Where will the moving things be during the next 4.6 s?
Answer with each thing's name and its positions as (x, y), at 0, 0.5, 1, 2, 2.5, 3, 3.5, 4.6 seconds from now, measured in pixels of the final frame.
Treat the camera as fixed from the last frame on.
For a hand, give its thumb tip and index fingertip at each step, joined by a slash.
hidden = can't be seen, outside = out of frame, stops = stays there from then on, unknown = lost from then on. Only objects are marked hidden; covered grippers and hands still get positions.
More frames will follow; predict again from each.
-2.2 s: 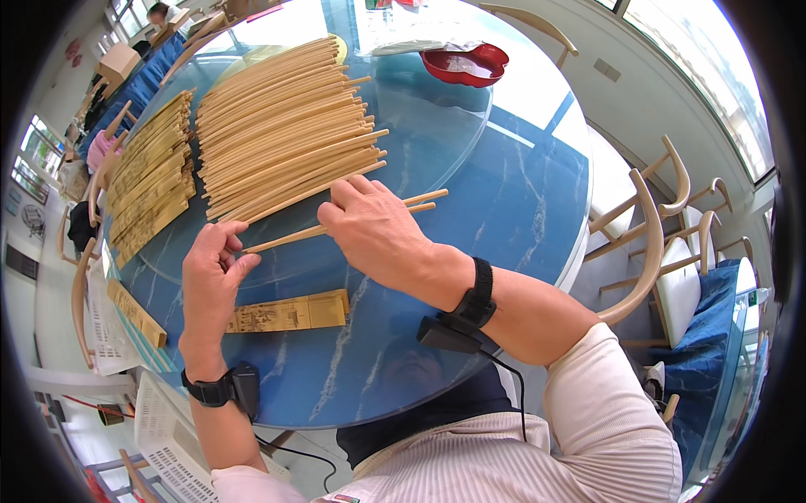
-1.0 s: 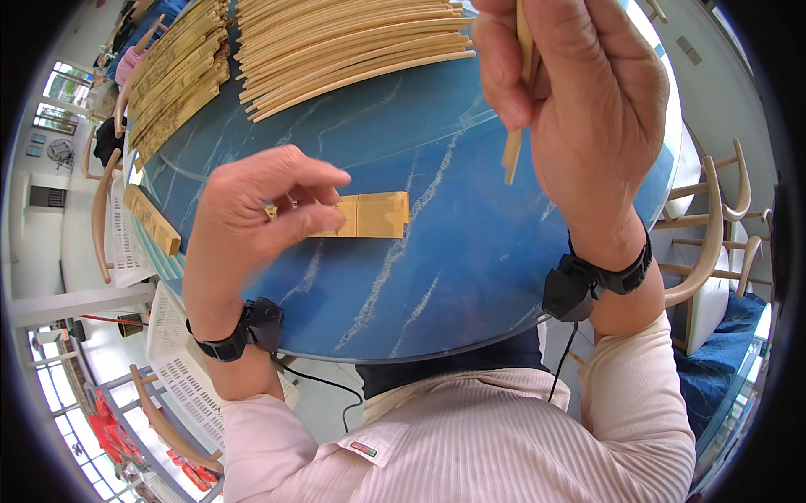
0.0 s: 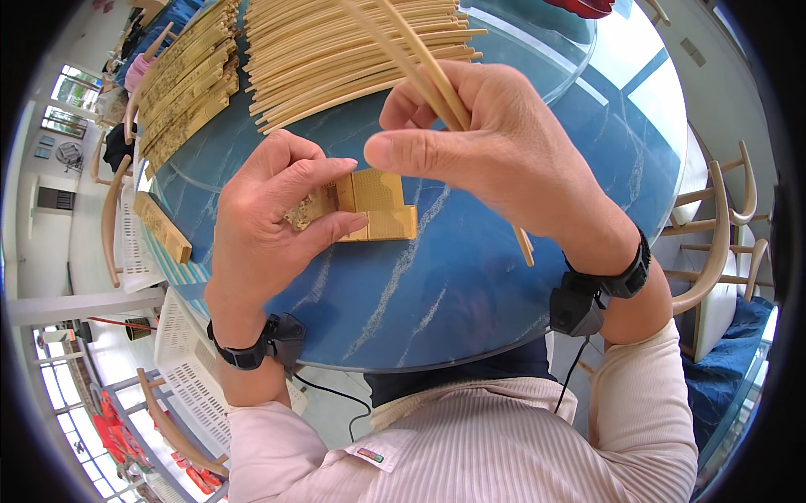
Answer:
pair of wooden chopsticks: (460, 126) (475, 88) (450, 103) (431, 99) (445, 93) (441, 104) (425, 122) (424, 143)
gold printed paper chopstick sleeve: (330, 197) (307, 105) (212, 88) (140, 113) (151, 110) (143, 106) (188, 86) (242, 48)
left hand: (354, 223)/(347, 167) (382, 186)/(388, 178) (258, 93)/(274, 80) (214, 121)/(208, 69) (223, 129)/(217, 73) (206, 135)/(203, 82) (283, 118)/(275, 106) (382, 138)/(384, 98)
right hand: (371, 154)/(404, 142) (404, 105)/(424, 76) (416, 92)/(409, 91) (407, 115)/(419, 103) (409, 107)/(428, 90) (404, 115)/(418, 106) (391, 135)/(394, 115) (381, 202)/(373, 90)

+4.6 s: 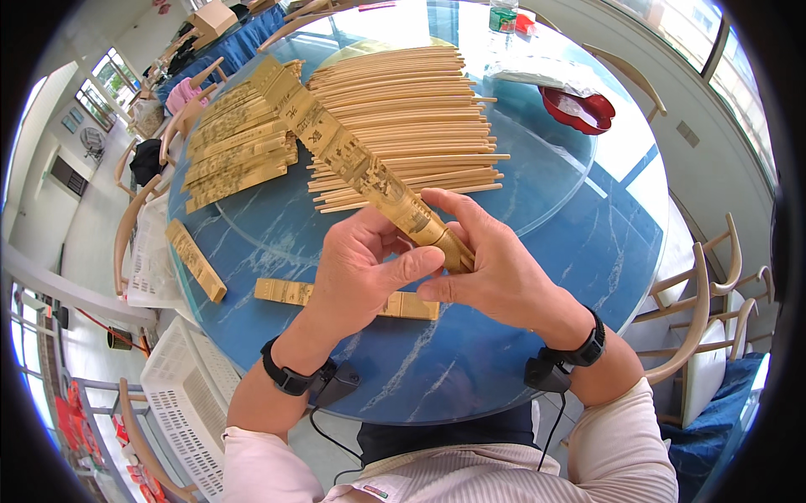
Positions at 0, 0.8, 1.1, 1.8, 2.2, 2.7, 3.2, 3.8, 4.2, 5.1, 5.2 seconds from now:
pair of wooden chopsticks: (458, 251) (400, 251) (388, 240) hidden hidden hidden hidden hidden hidden hidden hidden
gold printed paper chopstick sleeve: (346, 153) (279, 176) (264, 176) (342, 195) (322, 149) (240, 166) (232, 209) stops
pair of wooden chopsticks: hidden hidden hidden hidden hidden hidden hidden (401, 198) (404, 208) (457, 178) (482, 160)
left hand: (434, 247)/(435, 215) (325, 179)/(332, 166) (296, 171)/(300, 162) (356, 189)/(375, 183) (409, 199)/(422, 191) (275, 150)/(274, 148) (272, 169)/(290, 173) (334, 221)/(328, 210) (332, 219)/(325, 213) (370, 232)/(364, 221) (386, 273)/(379, 255)
right hand: (421, 290)/(424, 202) (420, 264)/(419, 274) (424, 263)/(407, 246) (408, 271)/(418, 259) (442, 229)/(440, 244) (445, 220)/(445, 235) (458, 201)/(457, 212) (474, 188)/(477, 190) (474, 185)/(475, 189) (457, 198)/(468, 195) (473, 183)/(481, 184)

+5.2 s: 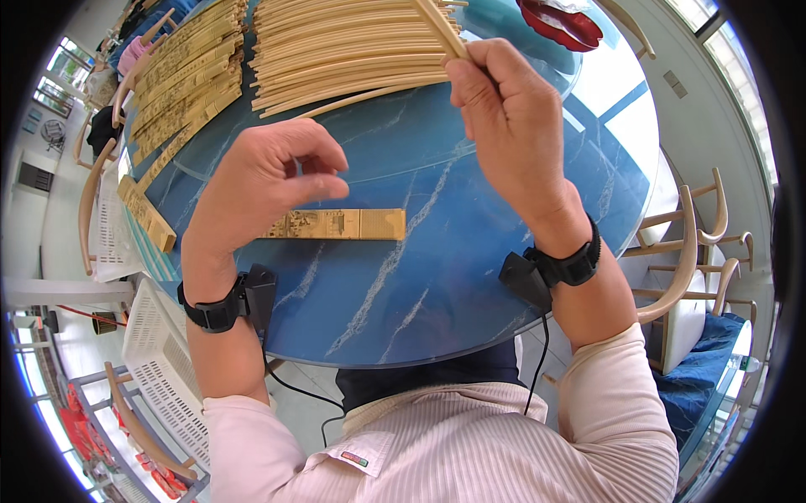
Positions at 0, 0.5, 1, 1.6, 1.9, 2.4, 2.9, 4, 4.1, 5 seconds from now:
pair of wooden chopsticks: (453, 44) (440, 64) (445, 117) (431, 143) (477, 100) (465, 101) (439, 125) (452, 139) (447, 139) (432, 140)
gold printed paper chopstick sleeve: (315, 224) (315, 224) (315, 224) (326, 198) (334, 118) (246, 104) (206, 117) (207, 124) (207, 127) (209, 132)
left hand: (341, 187)/(332, 166) (344, 242)/(353, 203) (347, 237)/(349, 201) (346, 215)/(353, 172) (386, 196)/(374, 181) (276, 104)/(288, 87) (241, 122)/(234, 78) (213, 140)/(207, 75) (209, 151)/(207, 81) (220, 170)/(201, 97)
right hand: (443, 71)/(453, 75) (433, 72)/(446, 85) (399, 131)/(436, 139) (387, 167)/(403, 154) (417, 110)/(433, 93) (424, 107)/(433, 99) (405, 135)/(411, 120) (413, 138)/(423, 118) (411, 146)/(420, 118) (407, 143)/(399, 127)

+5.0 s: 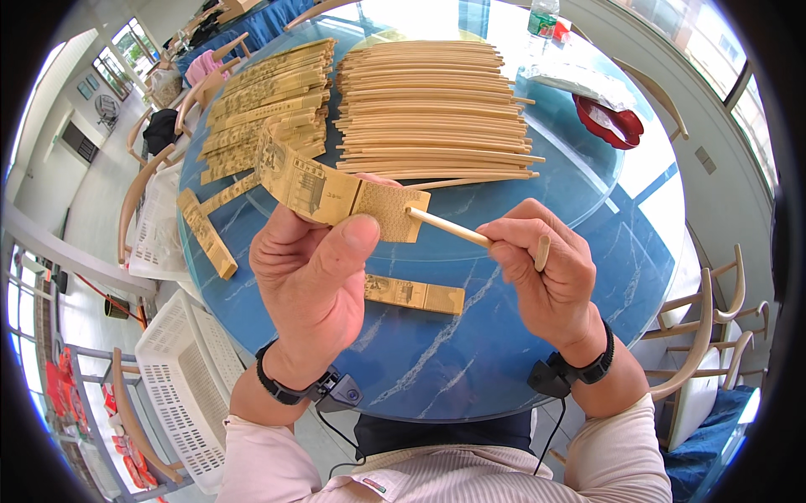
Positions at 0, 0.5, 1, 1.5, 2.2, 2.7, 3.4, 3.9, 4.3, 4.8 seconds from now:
pair of wooden chopsticks: (510, 248) (508, 251) (475, 244) (474, 270) (476, 233) (483, 203) (386, 248) (371, 243) hidden hidden
gold printed paper chopstick sleeve: (309, 189) (331, 194) (315, 154) (338, 136) (351, 125) (354, 135) (239, 196) (255, 198) (310, 199) (376, 158)
gold printed paper chopstick sleeve: hidden hidden hidden hidden (362, 168) (357, 236) stops
left hand: (353, 245)/(343, 176) (399, 240)/(390, 191) (368, 206)/(371, 185) (397, 225)/(404, 209) (450, 227)/(445, 228) (477, 257)/(471, 277) (217, 156)/(244, 176) (232, 154)/(257, 177) (310, 169)/(351, 212) (439, 198)/(431, 180)
right hand: (489, 246)/(484, 231) (490, 240)/(479, 233) (453, 273)/(462, 255) (444, 319)/(451, 313) (459, 255)/(463, 222) (491, 230)/(501, 228) (451, 274)/(444, 285) (446, 274)/(421, 255) (427, 282)/(423, 284) (460, 239)/(455, 253)

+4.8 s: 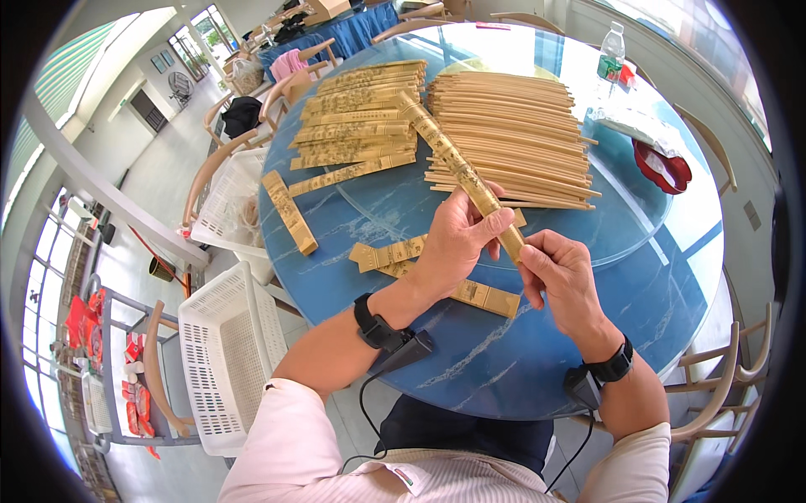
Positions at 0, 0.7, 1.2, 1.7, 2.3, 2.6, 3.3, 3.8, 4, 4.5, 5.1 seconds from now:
gold printed paper chopstick sleeve: (349, 172) (349, 172) (366, 170) (361, 159) hidden hidden hidden hidden hidden hidden hidden
gold printed paper chopstick sleeve: (462, 172) (281, 9) hidden hidden hidden hidden hidden hidden hidden hidden hidden
gold printed paper chopstick sleeve: (422, 245) (422, 245) (422, 245) (422, 245) (453, 226) (460, 229) (466, 183) (491, 194) (456, 180) (424, 164) (413, 161)
left hand: (511, 212)/(504, 198) (321, 4)/(326, 10) (332, 169)/(325, 178) (332, 177)/(327, 168) (448, 235)/(436, 221) (449, 238)/(442, 230) (372, 163)/(368, 157) (520, 218)/(524, 215) (479, 196)/(483, 192) (431, 169)/(439, 177) (426, 167)/(433, 167)
right hand: (522, 249)/(516, 262) (520, 244)/(523, 258) (512, 248)/(518, 260) (525, 233)/(528, 248) (562, 204)/(563, 219) (555, 207)/(558, 211) (555, 211)/(555, 216) (546, 219)/(548, 228) (550, 221)/(551, 229) (502, 299)/(504, 286) (541, 238)/(544, 210)

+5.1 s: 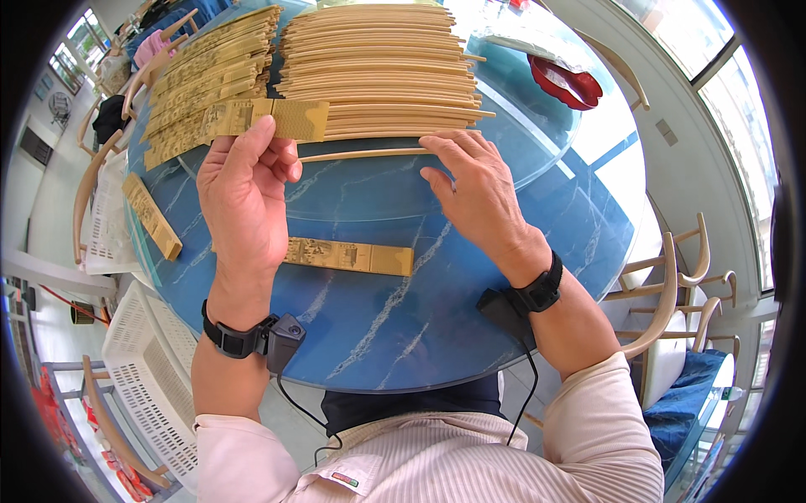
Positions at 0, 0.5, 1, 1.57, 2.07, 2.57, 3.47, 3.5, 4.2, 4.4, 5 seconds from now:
gold printed paper chopstick sleeve: (242, 118) (244, 119) (242, 119) (240, 118) (242, 118) (143, 139) (100, 151) (101, 150) (156, 116) (214, 117) (278, 120)
pair of wooden chopsticks: (384, 151) (384, 171) (389, 174) (511, 79) (505, 73) (393, 89) (379, 129) (380, 130) (413, 120) (440, 100) (498, 170)
left hand: (258, 121)/(269, 119) (257, 122)/(268, 121) (260, 123)/(267, 120) (247, 125)/(259, 124) (276, 125)/(288, 124) (219, 135)/(216, 106) (175, 173)/(156, 122) (175, 173)/(157, 122) (226, 133)/(240, 107) (221, 135)/(232, 114) (219, 133)/(240, 119)
right hand: (428, 175)/(427, 142) (427, 172)/(424, 137) (438, 187)/(431, 177) (492, 114)/(478, 104) (476, 130)/(468, 119) (453, 170)/(456, 170) (451, 163)/(457, 162) (453, 162)/(457, 162) (458, 161)/(448, 177) (459, 135)/(431, 155) (490, 144)/(451, 165)

